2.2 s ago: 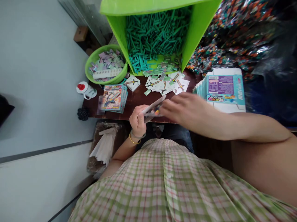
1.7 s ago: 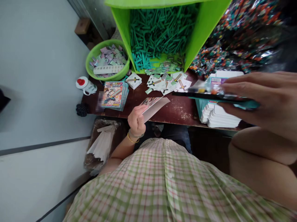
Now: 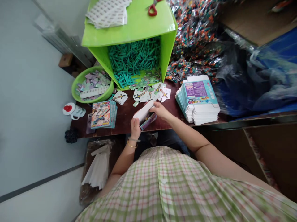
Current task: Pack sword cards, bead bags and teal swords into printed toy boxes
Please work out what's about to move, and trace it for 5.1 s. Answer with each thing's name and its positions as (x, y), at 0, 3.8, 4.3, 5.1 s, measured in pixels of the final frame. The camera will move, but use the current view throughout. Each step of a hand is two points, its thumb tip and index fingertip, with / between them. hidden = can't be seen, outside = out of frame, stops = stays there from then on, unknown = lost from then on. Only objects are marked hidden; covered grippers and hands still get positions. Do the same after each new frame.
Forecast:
teal printed toy box: (146, 115) (177, 121) (170, 122) (163, 118)
left hand: (135, 118)/(140, 115) (174, 125)/(169, 121) (168, 128)/(162, 121) (159, 122)/(155, 115)
right hand: (149, 111)/(144, 107) (179, 125)/(176, 123) (168, 121)/(164, 122) (164, 114)/(161, 115)

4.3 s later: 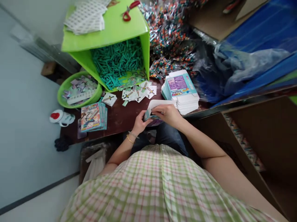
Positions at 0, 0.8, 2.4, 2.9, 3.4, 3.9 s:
teal printed toy box: (155, 113) (148, 110) (169, 126) (161, 132) (158, 132) (159, 134)
left hand: (154, 118)/(149, 114) (144, 114)/(141, 110) (167, 112)/(165, 103) (153, 119)/(155, 114) (146, 121)/(148, 119) (150, 123)/(151, 118)
right hand: (152, 112)/(150, 114) (148, 106)/(146, 108) (180, 113)/(181, 112) (163, 114)/(162, 107) (154, 116)/(153, 119) (158, 121)/(156, 121)

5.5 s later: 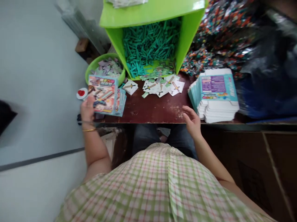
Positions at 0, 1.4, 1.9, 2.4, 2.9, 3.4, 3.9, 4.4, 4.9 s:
teal printed toy box: (217, 87) (163, 106) (161, 126) (159, 128) (160, 129) (161, 132) (153, 119) (146, 114) (145, 116)
white sword card: (176, 88) (176, 88) (176, 88) (176, 88) (176, 88) (176, 88) (176, 88) (176, 91) (171, 102)
left hand: (92, 93)/(97, 100) (164, 107)/(146, 91) (155, 111)/(155, 112) unknown
right hand: (182, 113)/(180, 109) (170, 117)/(167, 115) (171, 111)/(168, 113) (162, 114)/(161, 114) (162, 116)/(159, 115) (165, 125)/(162, 120) (162, 121)/(162, 110) (168, 100)/(168, 96) (172, 102)/(172, 97)

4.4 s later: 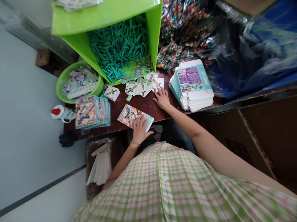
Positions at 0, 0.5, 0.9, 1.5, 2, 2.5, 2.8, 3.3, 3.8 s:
teal printed toy box: (135, 118) (134, 120) (126, 121) (128, 116) (128, 115) (125, 121) (122, 120) (129, 114) (125, 114)
white sword card: (158, 89) (156, 101) stops
white sword card: (159, 83) (159, 83) (156, 84) (160, 96) hidden hidden hidden hidden hidden
small green slip: (129, 98) (129, 98) (129, 98) (129, 98) (129, 98) (130, 101) (140, 117) hidden hidden
left hand: (150, 130)/(147, 120) (144, 136)/(147, 126) (126, 127)/(128, 122) (124, 117)/(127, 115) (124, 117)/(128, 114) (115, 123)/(121, 120) (113, 124)/(119, 121) (128, 119)/(130, 116) (139, 121)/(138, 114)
right hand: (152, 100)/(152, 96) (157, 101)/(156, 96) (155, 90)/(155, 90) (164, 91)/(165, 94) (131, 121)/(125, 121) (130, 105)/(127, 101) (141, 129)/(138, 120) (138, 119)/(131, 118) (160, 61)/(163, 69)

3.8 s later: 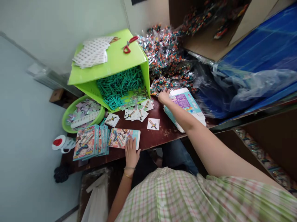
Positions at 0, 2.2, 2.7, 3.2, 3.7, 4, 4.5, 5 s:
clear bag of colorful beads: (160, 89) (127, 137) (120, 139) (120, 138) (130, 145) (139, 150) (142, 144) (154, 130)
bag of black beads: hidden (192, 111) (129, 143) (130, 143) (133, 146) (145, 152) (148, 149) (158, 134)
teal plastic sword: hidden hidden hidden hidden (130, 138) (139, 156) (142, 151) (152, 135)
left hand: (138, 146)/(136, 138) (128, 133)/(125, 133) (122, 137)/(120, 136) (125, 140)/(123, 137) unknown
right hand: (154, 91)/(156, 97) (194, 98)/(192, 98) (130, 118)/(130, 118) (123, 103)/(125, 105) (135, 144)/(139, 147) (148, 160)/(152, 163) (147, 158)/(145, 149) (156, 140)/(157, 135)

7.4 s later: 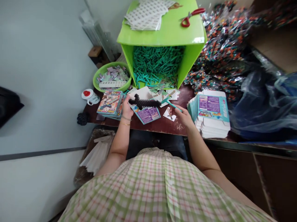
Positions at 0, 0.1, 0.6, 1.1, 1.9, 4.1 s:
teal printed toy box: (146, 109) (146, 106) (141, 105) (144, 112) (140, 116) (154, 119)
bag of black beads: (146, 102) (150, 110) hidden hidden hidden hidden
teal plastic sword: (170, 103) (171, 101) (163, 111) (161, 125) (141, 108) hidden
left hand: (130, 93)/(134, 94) (130, 91)/(134, 93) (126, 96)/(130, 98) (132, 107)/(137, 108) (132, 108)/(138, 108) (142, 102)/(145, 106)
right hand: (177, 107)/(170, 106) (176, 108)/(169, 106) (167, 116)/(164, 118) (163, 131)/(160, 131) (136, 110)/(140, 106) unknown

